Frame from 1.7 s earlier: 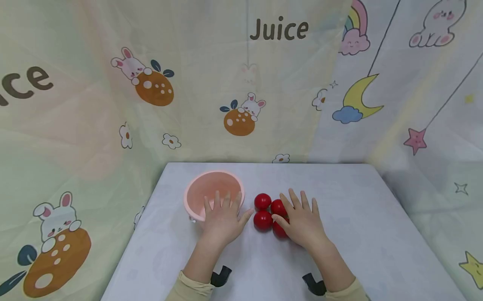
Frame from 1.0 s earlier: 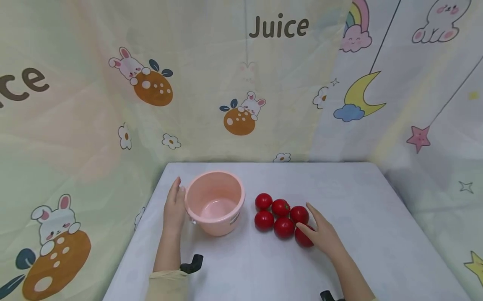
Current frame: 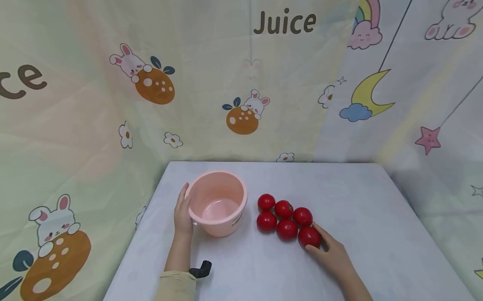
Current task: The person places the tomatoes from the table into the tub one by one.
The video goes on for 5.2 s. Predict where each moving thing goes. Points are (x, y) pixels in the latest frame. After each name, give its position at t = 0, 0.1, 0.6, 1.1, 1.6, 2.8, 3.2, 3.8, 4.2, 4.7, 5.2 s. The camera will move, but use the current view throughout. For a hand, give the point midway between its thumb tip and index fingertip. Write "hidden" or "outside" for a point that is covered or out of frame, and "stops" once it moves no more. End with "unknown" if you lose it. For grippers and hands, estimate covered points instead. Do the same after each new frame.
red tomato: (309, 237) (309, 237) (309, 226) (288, 194) (252, 176) (200, 198) (206, 209) (210, 215) (228, 216) stops
right hand: (311, 234) (311, 235) (311, 223) (290, 192) (253, 174) (198, 199) (203, 209) (205, 210) (202, 205) (209, 186) (248, 176)

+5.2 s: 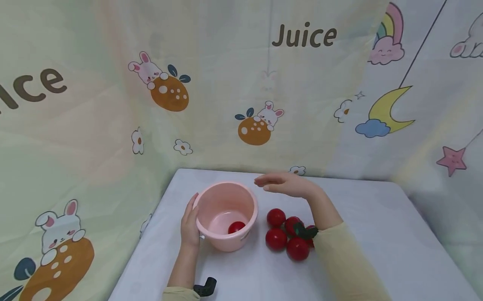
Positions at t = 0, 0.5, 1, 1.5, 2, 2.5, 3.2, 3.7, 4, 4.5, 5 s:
red tomato: (312, 235) (312, 235) (312, 235) (312, 235) (312, 235) (316, 236) (316, 234) (315, 228) (315, 221) (311, 211) (306, 196)
right hand: (260, 188) (302, 200) (317, 215) (320, 226) (321, 228) (318, 231) (317, 232) (318, 226) (317, 219) (315, 208) (309, 194)

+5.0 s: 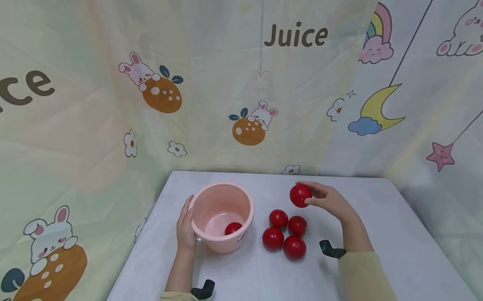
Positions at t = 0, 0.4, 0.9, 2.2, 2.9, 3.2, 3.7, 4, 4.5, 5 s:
red tomato: (300, 195) (293, 184) (282, 172) (224, 192) (211, 212) (213, 218) (215, 233) stops
right hand: (304, 193) (297, 181) (286, 169) (221, 190) (208, 212) (210, 217) (209, 217) (208, 212) (222, 193) (269, 189)

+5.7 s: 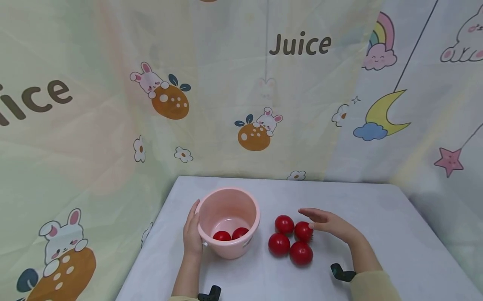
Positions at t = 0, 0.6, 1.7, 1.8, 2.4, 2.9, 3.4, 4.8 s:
red tomato: (303, 232) (303, 232) (304, 231) (305, 231) (305, 231) (307, 223) (307, 214) (269, 181)
right hand: (306, 220) (307, 226) (308, 230) (308, 230) (310, 229) (311, 222) (311, 212) (271, 178)

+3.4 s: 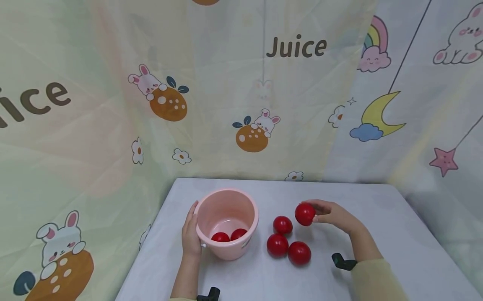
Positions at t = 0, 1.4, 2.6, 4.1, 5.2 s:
red tomato: (305, 214) (267, 181) (218, 194) (216, 226) (232, 222)
right hand: (309, 212) (269, 179) (220, 192) (210, 225) (221, 197)

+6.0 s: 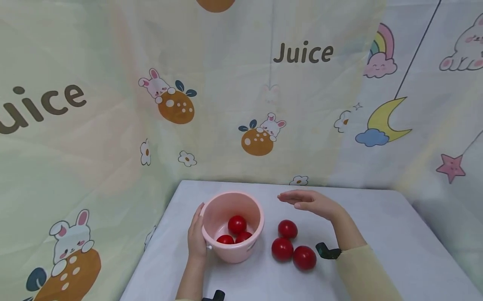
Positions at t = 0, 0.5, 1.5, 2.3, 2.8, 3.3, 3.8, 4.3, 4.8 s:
red tomato: (304, 258) (304, 258) (304, 258) (305, 256) (307, 253) (309, 238) (306, 219) (297, 201) (272, 196)
right hand: (289, 203) (307, 227) (306, 252) (307, 254) (310, 251) (311, 236) (308, 216) (300, 198) (275, 194)

